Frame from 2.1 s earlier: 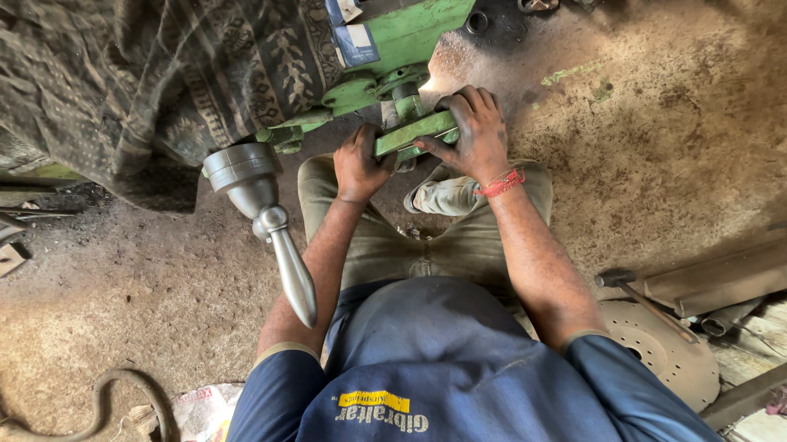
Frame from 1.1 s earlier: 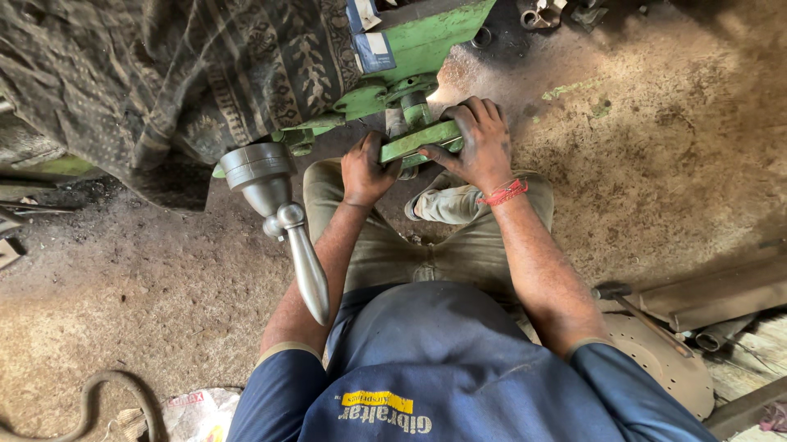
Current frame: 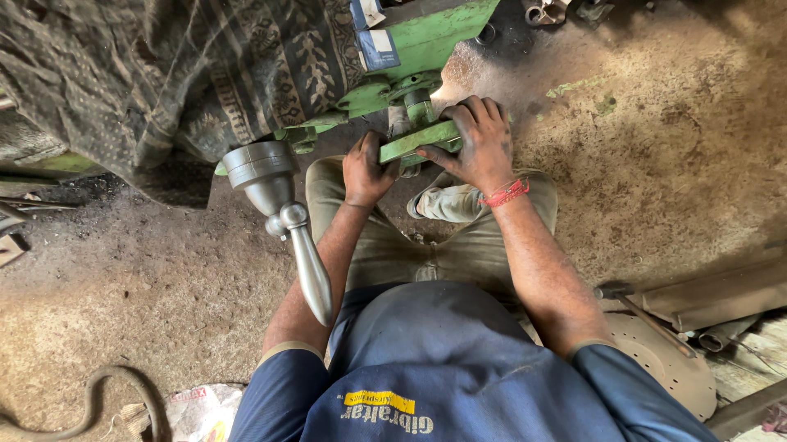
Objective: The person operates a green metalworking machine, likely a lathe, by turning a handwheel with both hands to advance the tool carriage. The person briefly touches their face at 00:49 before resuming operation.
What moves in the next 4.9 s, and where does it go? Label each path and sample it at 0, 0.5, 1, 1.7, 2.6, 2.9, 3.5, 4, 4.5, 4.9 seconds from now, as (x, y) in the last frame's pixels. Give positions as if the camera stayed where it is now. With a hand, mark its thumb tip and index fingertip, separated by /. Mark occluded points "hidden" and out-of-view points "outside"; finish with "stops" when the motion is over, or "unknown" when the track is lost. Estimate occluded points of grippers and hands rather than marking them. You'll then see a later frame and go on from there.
left hand: (396, 157)/(383, 143) (394, 158)/(383, 145) (395, 157)/(382, 146) (392, 160)/(379, 146) (389, 158)/(378, 147) (389, 160)/(377, 147) (388, 161)/(376, 148) (387, 163)/(375, 149) (385, 160)/(375, 148) (404, 154)/(396, 132)
right hand: (417, 154)/(448, 117) (418, 155)/(448, 118) (417, 156)/(446, 118) (412, 157)/(442, 120) (407, 159)/(440, 122) (406, 160)/(438, 122) (404, 160)/(437, 121) (401, 162)/(434, 123) (398, 160)/(426, 121) (401, 150)/(418, 105)

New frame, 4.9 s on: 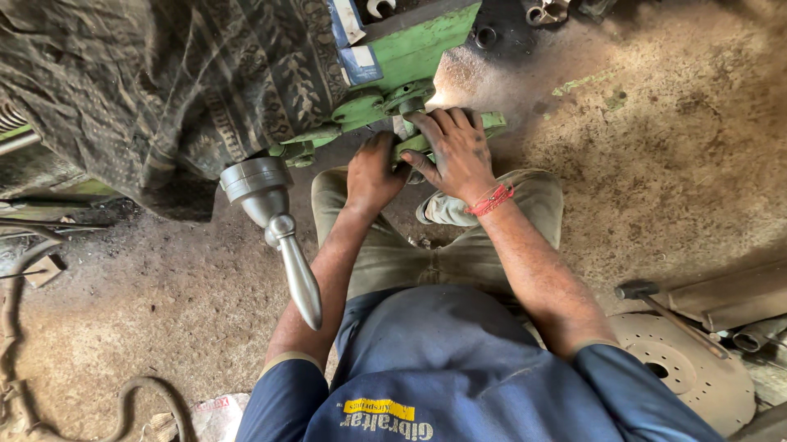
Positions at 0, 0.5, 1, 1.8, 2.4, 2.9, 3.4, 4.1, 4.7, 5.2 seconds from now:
left hand: (405, 161)/(396, 141) (397, 157)/(393, 141) (393, 155)/(390, 142) (393, 158)/(389, 144) (391, 163)/(383, 150) (390, 162)/(381, 152) stops
right hand: (399, 157)/(413, 113) (389, 158)/(410, 134) (389, 159)/(410, 135) (387, 160)/(406, 137) (386, 160)/(403, 138) (385, 161)/(402, 140) (383, 162)/(399, 139) (381, 163)/(395, 142) stops

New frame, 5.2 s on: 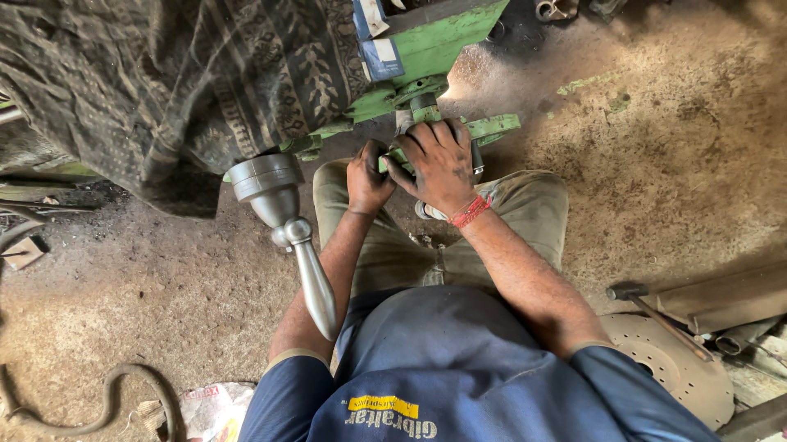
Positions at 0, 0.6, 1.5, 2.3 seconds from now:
right hand: (387, 161)/(401, 140) (384, 163)/(398, 143) (395, 180)/(399, 147) (421, 156)/(432, 125)

